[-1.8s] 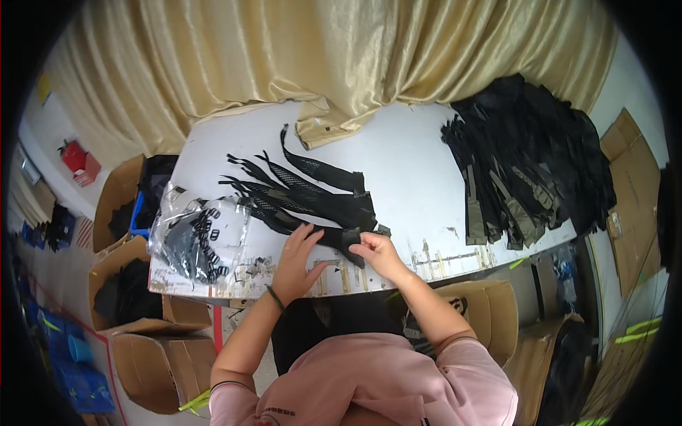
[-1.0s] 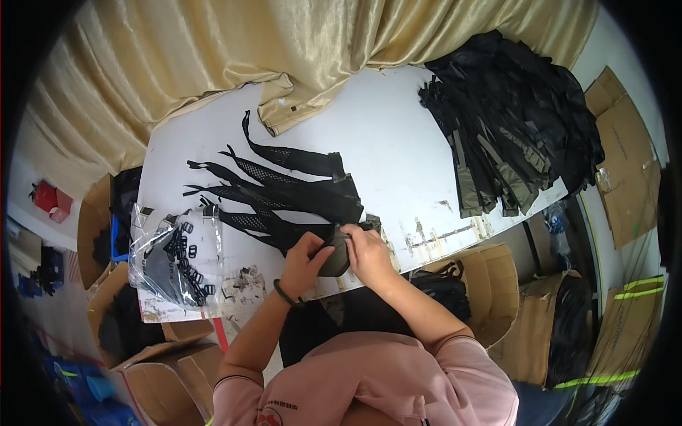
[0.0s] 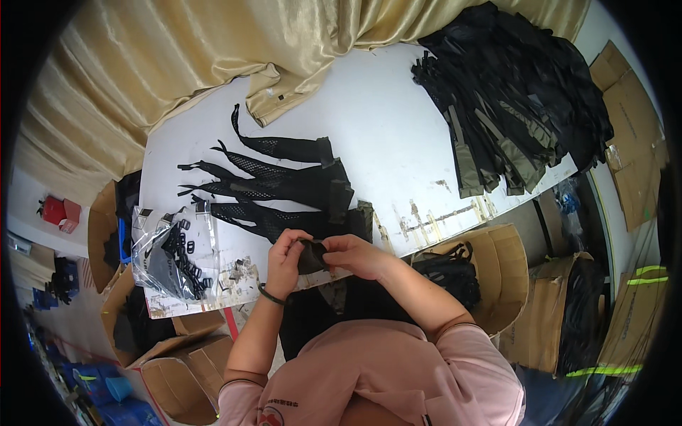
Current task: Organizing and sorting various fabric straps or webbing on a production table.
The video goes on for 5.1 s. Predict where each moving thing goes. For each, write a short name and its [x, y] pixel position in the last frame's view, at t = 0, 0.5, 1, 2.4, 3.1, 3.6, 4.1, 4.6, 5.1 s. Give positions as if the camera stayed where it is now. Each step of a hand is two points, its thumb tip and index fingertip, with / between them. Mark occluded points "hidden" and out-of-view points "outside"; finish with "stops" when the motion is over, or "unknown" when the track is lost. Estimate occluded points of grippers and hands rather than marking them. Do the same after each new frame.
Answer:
black and olive mesh strap: [277, 232] [284, 237] [315, 259] [324, 255] [334, 259] stops
black and olive mesh strap: [293, 220] [293, 220] [293, 220] [282, 202] [280, 189] [271, 225] [278, 231] [275, 224] [275, 239]
left hand: [303, 245]/[308, 239] [315, 242]/[317, 247] [327, 272]/[323, 260] [314, 223]/[321, 209] [320, 197]/[319, 187] [326, 206]/[316, 206] [336, 229]/[330, 226] [320, 226]/[322, 216] [328, 220]/[327, 223]
right hand: [325, 259]/[320, 261] [336, 235]/[337, 226] [333, 234]/[334, 231] [370, 265]/[367, 260] [348, 193]/[353, 183] [337, 205]/[335, 188] [340, 203]/[341, 212] [338, 234]/[336, 230] [345, 219]/[350, 220]

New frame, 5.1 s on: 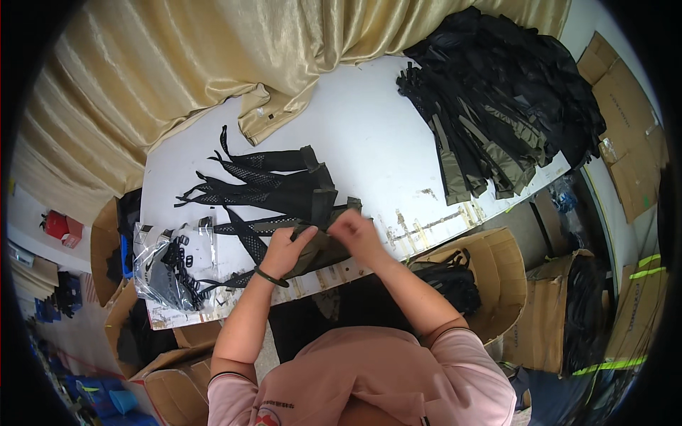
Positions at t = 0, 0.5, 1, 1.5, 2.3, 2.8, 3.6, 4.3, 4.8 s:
black and olive mesh strap: [261, 250] [312, 248] [311, 246] [279, 274] [279, 274] [279, 274] [279, 274] hidden hidden
black and olive mesh strap: [273, 225] [273, 225] [273, 225] [255, 237] [259, 272] [272, 255] [266, 255] [324, 249] [318, 250]
left hand: [315, 232]/[315, 236] [278, 268]/[272, 259] [291, 266]/[281, 245] [329, 266]/[319, 236] [351, 232]/[340, 229] [336, 254]/[326, 250] [316, 241]/[315, 239] [274, 269]/[266, 261] [297, 232]/[308, 210]
right hand: [331, 231]/[336, 231] [374, 233]/[380, 235] [358, 203]/[373, 195] [354, 197]/[356, 193] [361, 222]/[359, 212] [338, 229]/[339, 238] [347, 227]/[349, 221] [387, 239]/[394, 238] [315, 223]/[327, 219]

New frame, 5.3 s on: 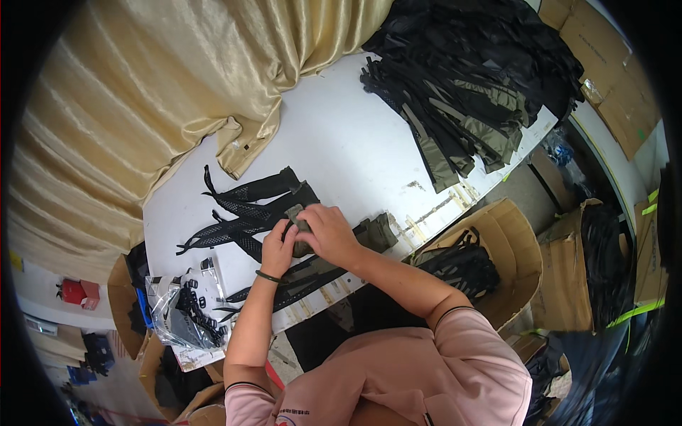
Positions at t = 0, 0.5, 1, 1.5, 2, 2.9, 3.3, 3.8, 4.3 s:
black and olive mesh strap: [254, 247] [256, 252] [259, 246] [260, 248] [261, 250] [323, 256] [316, 273] stops
black and olive mesh strap: [232, 231] [232, 231] [232, 231] [232, 231] [232, 231] [245, 229] [274, 230] [280, 245] [277, 237]
left hand: [297, 229]/[295, 226] [301, 239]/[293, 240] [303, 244]/[302, 240] [301, 243]/[305, 235] [301, 242]/[303, 247] [297, 235]/[305, 224] [321, 219]/[320, 214] [327, 241]/[320, 242] [315, 243]/[317, 239]
right hand: [303, 236]/[304, 218] [304, 220]/[309, 219] [312, 228]/[309, 229] [316, 242]/[317, 236] [312, 241]/[315, 243] [369, 240]/[374, 228] [329, 224]/[330, 205] [333, 203]/[341, 205] [338, 240]/[326, 235]

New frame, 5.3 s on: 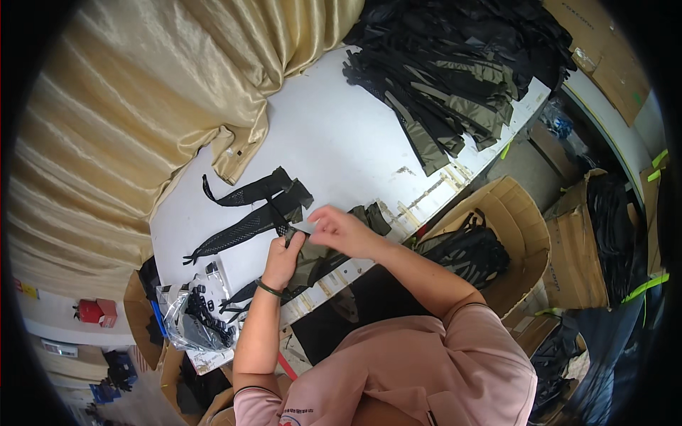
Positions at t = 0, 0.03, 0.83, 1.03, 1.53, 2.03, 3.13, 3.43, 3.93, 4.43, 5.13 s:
black and olive mesh strap: [286, 232] [287, 232] [308, 250] [302, 259] [302, 259] [302, 259] [302, 259] [302, 259] hidden hidden hidden
black and olive mesh strap: [249, 226] [249, 226] [238, 228] [241, 230] [248, 238] [255, 257] [259, 254] [306, 233] [310, 249] [313, 262] [313, 262]
black and olive mesh strap: hidden hidden hidden hidden [234, 236] [234, 236] [234, 236] [234, 236] [239, 238] [249, 261] [245, 264]
left hand: [303, 235]/[310, 245] [303, 236]/[309, 245] [287, 215]/[285, 196] [288, 210]/[290, 196] [306, 218]/[299, 218] [313, 240]/[307, 239] [302, 239]/[304, 238] [272, 275]/[263, 273] [295, 234]/[296, 226] [321, 242]/[314, 230] [319, 223]/[311, 224]
right hand: [315, 241]/[317, 234] [312, 246]/[313, 238] [363, 212]/[366, 198] [354, 216]/[354, 203] [312, 208]/[309, 196] [317, 213]/[321, 219] [306, 245]/[310, 239] [369, 195]/[375, 200] [372, 216]/[382, 203] [328, 216]/[330, 199] [325, 226]/[326, 205]

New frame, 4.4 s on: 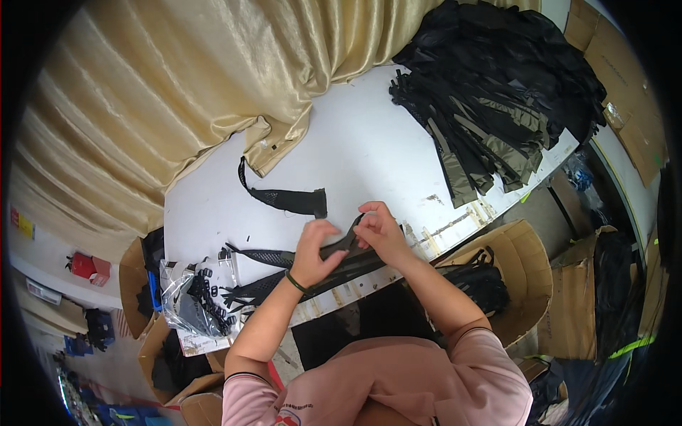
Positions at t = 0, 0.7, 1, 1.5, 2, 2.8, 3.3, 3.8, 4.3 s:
black and olive mesh strap: [290, 260] [292, 261] [294, 262] [302, 252] [315, 235] [325, 248] [327, 227] stops
black and olive mesh strap: [281, 199] [281, 199] [281, 199] [281, 199] [281, 199] [281, 199] [273, 206] [273, 248] [281, 267]
left hand: [345, 251]/[341, 239] [347, 233]/[339, 233] [346, 241]/[337, 241] [343, 251]/[342, 249] [328, 245]/[330, 237] [285, 266]/[274, 262] [309, 212]/[312, 204] [325, 228]/[324, 224] [332, 249]/[327, 245]
right hand: [357, 228]/[361, 212] [354, 237]/[361, 217] [356, 227]/[358, 223] [353, 237]/[352, 241] [346, 252]/[346, 246] [386, 236]/[392, 236] [392, 237]/[401, 222] [338, 223]/[339, 207] [347, 214]/[352, 220]

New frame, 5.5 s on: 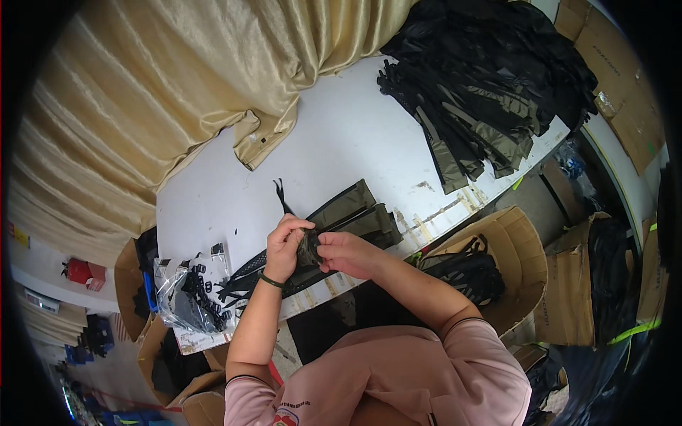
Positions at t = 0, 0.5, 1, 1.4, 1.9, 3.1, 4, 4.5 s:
black and olive mesh strap: [298, 236] [276, 243] [280, 239] [277, 238] [312, 228] [269, 241] [244, 245] [245, 240]
small black plastic buckle: hidden hidden hidden hidden hidden [213, 284] [234, 258] [232, 258]
left hand: [305, 230]/[312, 227] [320, 234]/[320, 236] [313, 228]/[321, 239] [312, 233]/[320, 237] [272, 262]/[268, 256] [218, 286]/[210, 283] [233, 262]/[230, 254] [228, 261]/[228, 249]
right hand: [321, 250]/[319, 252] [334, 228]/[340, 219] [329, 231]/[328, 217] [325, 247]/[332, 237] [384, 198]/[395, 202] [257, 263]/[251, 256] [242, 252]/[238, 249] [243, 253]/[243, 256]

